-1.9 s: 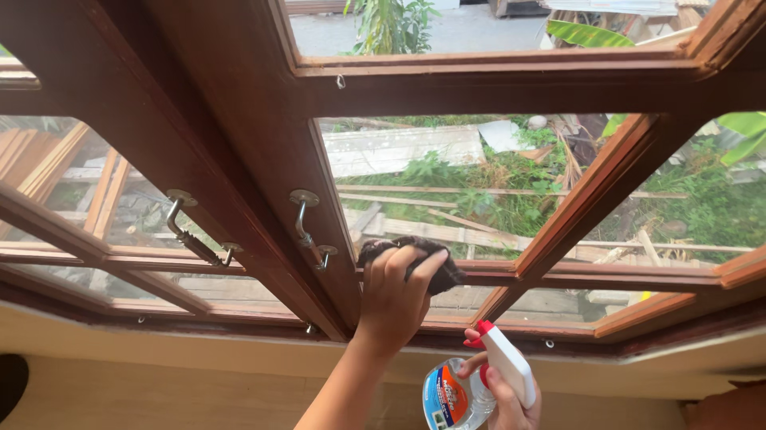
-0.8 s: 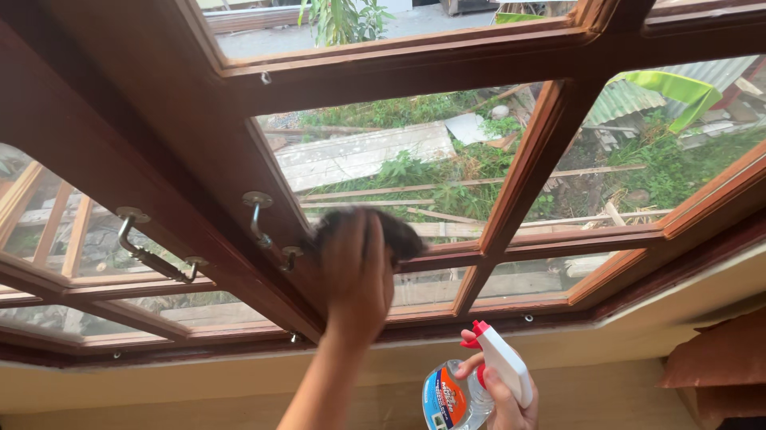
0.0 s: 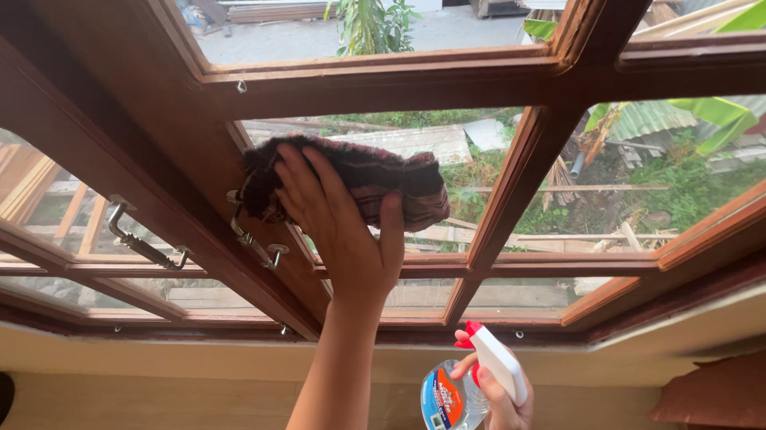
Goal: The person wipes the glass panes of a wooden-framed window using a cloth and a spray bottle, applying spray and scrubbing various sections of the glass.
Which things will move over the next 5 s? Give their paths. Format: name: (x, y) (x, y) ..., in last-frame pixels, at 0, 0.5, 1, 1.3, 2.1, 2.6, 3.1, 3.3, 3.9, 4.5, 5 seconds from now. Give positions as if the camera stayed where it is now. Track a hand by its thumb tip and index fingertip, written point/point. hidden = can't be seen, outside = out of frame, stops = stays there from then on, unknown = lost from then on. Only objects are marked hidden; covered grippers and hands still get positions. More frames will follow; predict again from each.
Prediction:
dark striped cloth: (347, 184) (428, 161) (338, 175) (463, 170) (478, 147) (476, 146) (456, 238) (463, 198) (456, 260) (473, 214) (448, 272)
spray bottle with white and red trigger head: (470, 382) (486, 373) (498, 373) (499, 371) (495, 376) (489, 379) (491, 378) (491, 375) (498, 378) (494, 385) (481, 387)
left hand: (391, 197)/(312, 157) (465, 170)/(400, 125) (367, 178)/(314, 147) (487, 195)/(475, 146) (479, 183)/(482, 148) (481, 188)/(498, 153) (461, 259)/(471, 243) (462, 226)/(482, 203) (457, 275)/(470, 244) (466, 241)/(491, 202) (450, 288)/(466, 260)
right hand: (484, 373)/(476, 335) (499, 363)/(489, 330) (510, 363)/(497, 330) (512, 363)/(498, 328) (506, 367)/(493, 332) (500, 370)/(487, 335) (501, 368)/(491, 329) (503, 365)/(490, 328) (507, 368)/(497, 328) (504, 372)/(490, 335) (486, 373)/(472, 338)

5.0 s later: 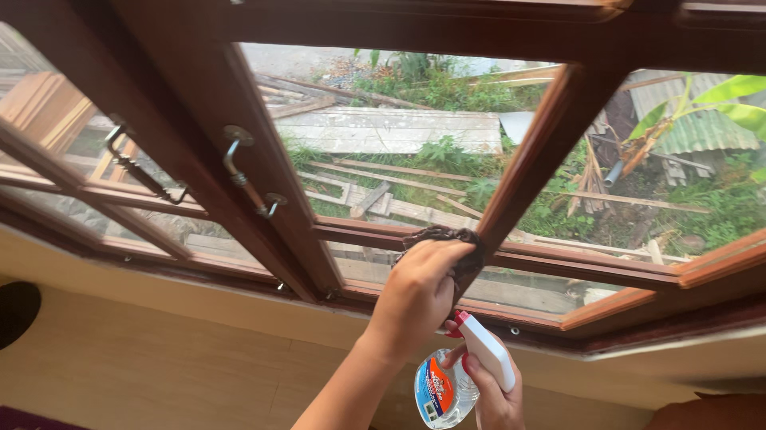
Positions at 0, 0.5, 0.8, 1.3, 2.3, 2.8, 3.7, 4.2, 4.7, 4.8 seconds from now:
dark striped cloth: (445, 252) (316, 235) (378, 238) (354, 233) (377, 163) (428, 223) (436, 242) (341, 231) (422, 241) (410, 240)
spray bottle with white and red trigger head: (462, 374) (440, 370) (439, 367) (448, 361) (478, 355) (487, 364) (484, 381) (467, 378) (463, 376) (461, 373)
left hand: (444, 269)/(465, 243) (324, 256)/(342, 229) (388, 263)/(409, 241) (358, 254)/(379, 232) (386, 184)/(385, 139) (435, 240)/(451, 207) (457, 268)/(473, 240) (347, 251)/(368, 229) (442, 278)/(463, 243) (416, 278)/(443, 243)
right hand: (469, 361)/(462, 325) (450, 355)/(441, 322) (453, 354)/(448, 316) (474, 352)/(470, 314) (508, 350)/(505, 310) (514, 359)/(511, 319) (499, 374)/(494, 332) (490, 369)/(486, 332) stops

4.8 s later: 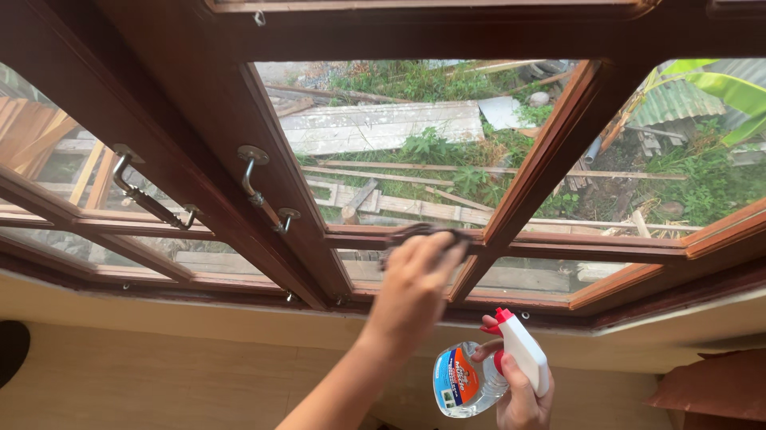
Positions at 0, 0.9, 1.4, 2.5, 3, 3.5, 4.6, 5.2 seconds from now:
dark striped cloth: (425, 241) (425, 221) (383, 146) (500, 211) (489, 265) (506, 227) (471, 402) (485, 422)
spray bottle with white and red trigger head: (485, 368) (496, 354) (496, 347) (482, 356) (493, 367) (506, 371) (493, 387) (495, 397)
left hand: (435, 278)/(459, 242) (432, 239)/(451, 209) (413, 156)/(361, 99) (491, 239)/(507, 186) (477, 286)/(491, 241) (490, 245)/(504, 204) outside/(477, 342) outside/(496, 374)
right hand: (510, 358)/(503, 321) (518, 348)/(512, 310) (518, 339)/(510, 302) (500, 345)/(492, 314) (511, 358)/(510, 320) (534, 369)/(534, 325) (487, 387)/(482, 348) (487, 390)/(489, 357)

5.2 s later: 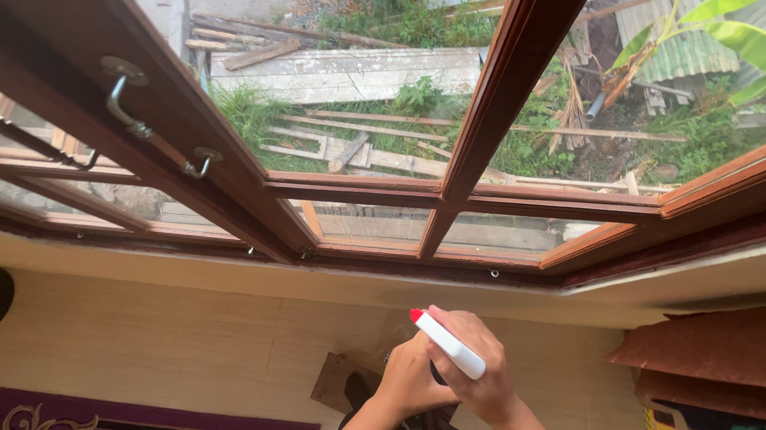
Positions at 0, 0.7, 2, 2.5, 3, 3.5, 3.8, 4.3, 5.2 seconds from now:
dark striped cloth: (436, 376) (410, 370) (408, 158) (377, 180) (412, 173) (393, 181) (381, 185) (363, 192) (359, 181)
spray bottle with white and red trigger head: (443, 352) (426, 343) (401, 302) (402, 314) (408, 321) (408, 326) stops
left hand: (471, 386)/(451, 331) (433, 384)/(415, 309) (399, 200)/(425, 158) (398, 220)/(403, 209) (389, 198)/(396, 189) (339, 205)/(344, 197) (297, 213)/(308, 207) (383, 206)/(385, 197) (392, 204)/(397, 196)
right hand: (431, 346)/(435, 314) (406, 333)/(402, 304) (399, 283)/(411, 254) (396, 297)/(412, 267) (401, 305)/(412, 278) (399, 308)/(411, 284) (400, 314)/(408, 291) stops

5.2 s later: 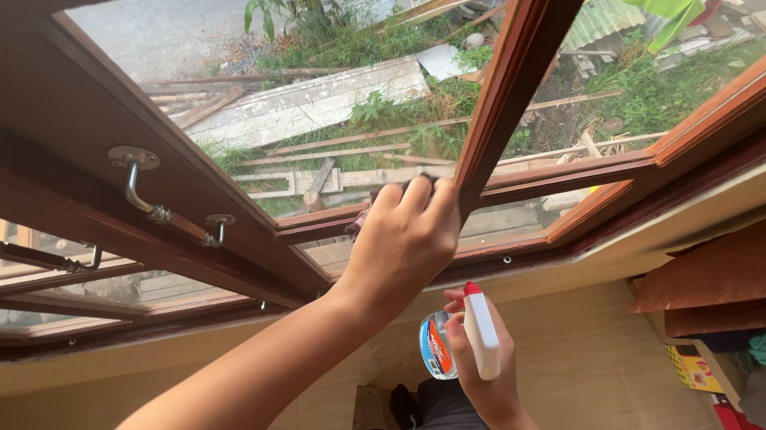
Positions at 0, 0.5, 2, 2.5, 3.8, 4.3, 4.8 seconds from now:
dark striped cloth: (389, 203) (272, 229) (454, 171) (465, 231) (316, 228) (425, 198) (298, 231)
spray bottle with white and red trigger head: (462, 337) (444, 331) (485, 333) (494, 336) (501, 340) (504, 335) (498, 342)
left hand: (427, 217)/(431, 208) (298, 251)/(308, 225) (456, 206)/(481, 157) (475, 246)/(481, 218) (320, 208)/(305, 202) (436, 202)/(435, 185) (310, 217)/(284, 209)
right hand: (452, 324)/(453, 294) (431, 317)/(431, 294) (471, 319)/(468, 293) (480, 323)/(475, 294) (488, 328)/(479, 302) (490, 320)/(484, 295) (484, 330)/(476, 306)

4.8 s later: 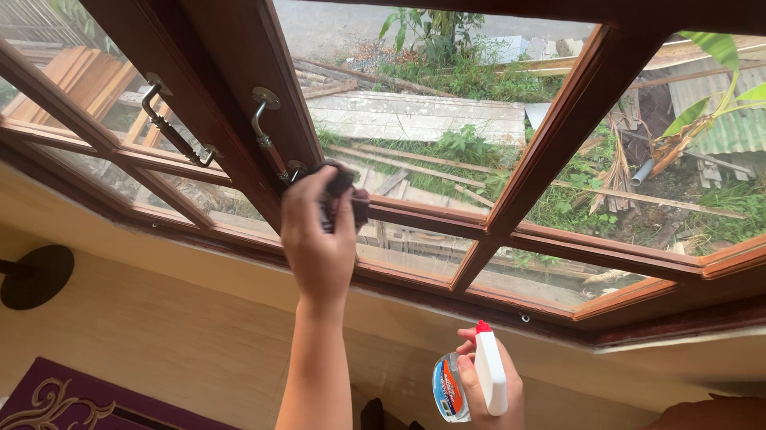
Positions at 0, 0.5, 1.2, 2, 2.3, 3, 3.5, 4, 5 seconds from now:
dark striped cloth: (335, 197) (454, 216) (453, 216) (458, 209) (439, 217) (397, 202) (412, 193) (431, 210) (414, 204)
spray bottle with white and red trigger head: (470, 376) (469, 377) (467, 378) (474, 383) (466, 376) (456, 365) (445, 365) stops
left hand: (349, 190)/(331, 175) (467, 241)/(485, 219) (465, 235)/(479, 211) (469, 232)/(487, 204) (472, 245)/(483, 221) (419, 225)/(434, 204) (422, 220)/(438, 189) (459, 240)/(474, 215) (427, 227)/(442, 206)
right hand: (462, 359)/(464, 335) (460, 359)/(464, 335) (455, 360)/(459, 337) (462, 364)/(466, 341) (452, 357)/(458, 335) (444, 350)/(451, 327) (432, 350)/(436, 327) (442, 347)/(448, 326) (436, 351)/(442, 329)

